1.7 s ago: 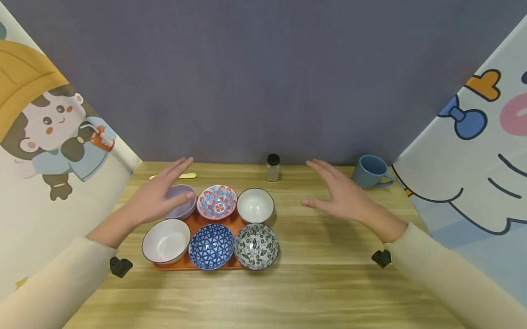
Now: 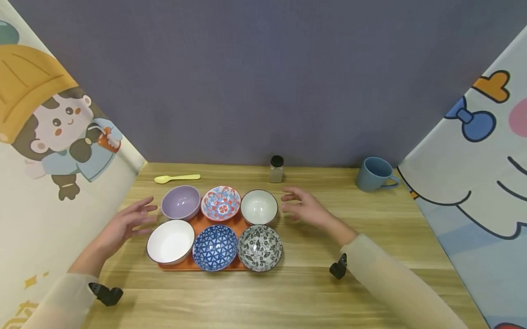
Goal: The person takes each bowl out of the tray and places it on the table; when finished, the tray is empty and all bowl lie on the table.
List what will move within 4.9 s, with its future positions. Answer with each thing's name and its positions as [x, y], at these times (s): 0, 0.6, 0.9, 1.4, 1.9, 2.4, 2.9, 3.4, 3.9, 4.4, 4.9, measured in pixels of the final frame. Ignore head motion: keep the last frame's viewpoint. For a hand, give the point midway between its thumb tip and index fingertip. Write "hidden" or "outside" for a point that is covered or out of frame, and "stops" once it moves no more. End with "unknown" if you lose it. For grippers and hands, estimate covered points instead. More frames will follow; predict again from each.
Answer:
small off-white bowl with dark rim: [259, 207] [259, 207] [259, 207] [259, 207] [258, 207] [259, 207] [262, 202] [273, 193] [289, 185] [294, 183] [299, 184]
red and blue floral bowl: [221, 204] [221, 204] [221, 204] [221, 204] [221, 204] [221, 204] [221, 204] [227, 204] [232, 204] stops
purple bowl: [181, 203] [181, 203] [181, 203] [181, 203] [181, 203] [181, 203] [182, 203] [187, 204] [192, 204] stops
left hand: [150, 206] [156, 213] [159, 213] [159, 213] [159, 214] [160, 214] [160, 214] [164, 216] [167, 216] [171, 206] [173, 204]
right hand: [284, 199] [280, 203] [279, 203] [274, 204] [274, 203] [274, 203] [278, 200] [292, 191] [309, 185] [313, 184] [318, 184]

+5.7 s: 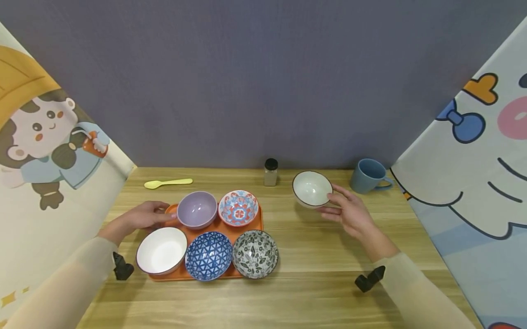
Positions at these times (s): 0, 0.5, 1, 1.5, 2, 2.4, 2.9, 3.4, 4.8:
small off-white bowl with dark rim: [312, 189] [331, 191] [360, 195] [385, 207] [393, 216] stops
left hand: [173, 214] [165, 218] stops
right hand: [333, 190] [352, 192] [382, 197] [409, 210] [416, 221] [418, 224] [418, 224] [419, 224] [326, 178]

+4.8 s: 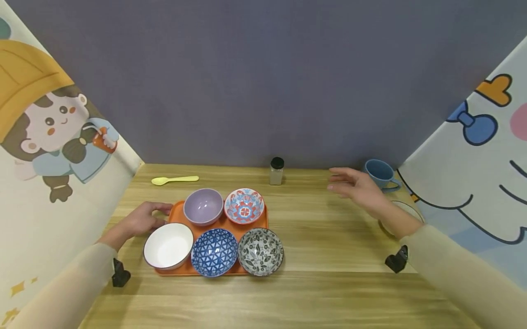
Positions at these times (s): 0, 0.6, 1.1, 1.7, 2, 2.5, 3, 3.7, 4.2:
red and blue floral bowl: [245, 207] [245, 207] [245, 207] [245, 207] [245, 206] [245, 206] [244, 207] [248, 205] [257, 194]
right hand: [333, 178] [279, 193] [268, 198] [261, 201] [261, 203] [261, 204] [261, 203] [266, 200] [276, 190]

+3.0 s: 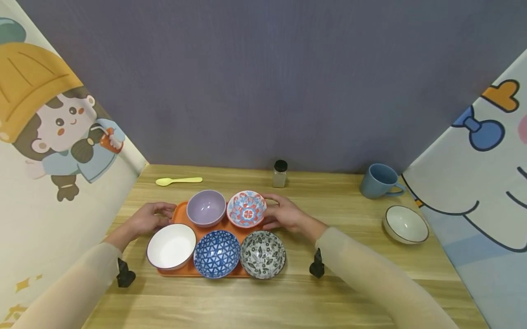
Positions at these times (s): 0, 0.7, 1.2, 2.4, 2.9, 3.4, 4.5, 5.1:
red and blue floral bowl: [247, 209] [251, 207] [260, 196] [346, 196] [357, 216] [359, 222] [358, 222] [357, 217]
right hand: [264, 206] [269, 203] [279, 192] [371, 196] [382, 218] [383, 227] stops

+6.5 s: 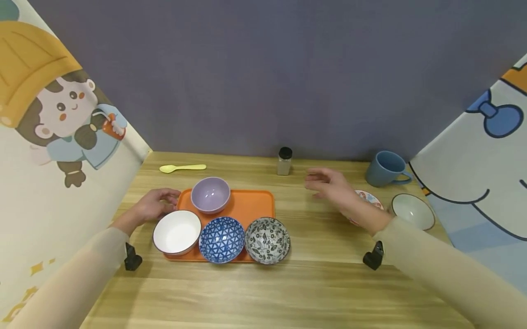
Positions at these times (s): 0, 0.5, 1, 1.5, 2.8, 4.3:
purple bowl: [211, 196] [211, 196] [211, 196] [211, 196] [210, 196] [246, 184]
right hand: [309, 177] [254, 180] [231, 187] [227, 191] [223, 188] [265, 177]

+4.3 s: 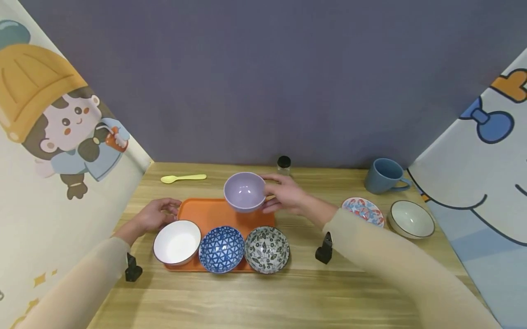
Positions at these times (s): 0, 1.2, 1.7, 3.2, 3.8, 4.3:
purple bowl: [245, 192] [310, 198] [311, 206] stops
right hand: [264, 185] [330, 198] [331, 207] [335, 204] [306, 233] [291, 240]

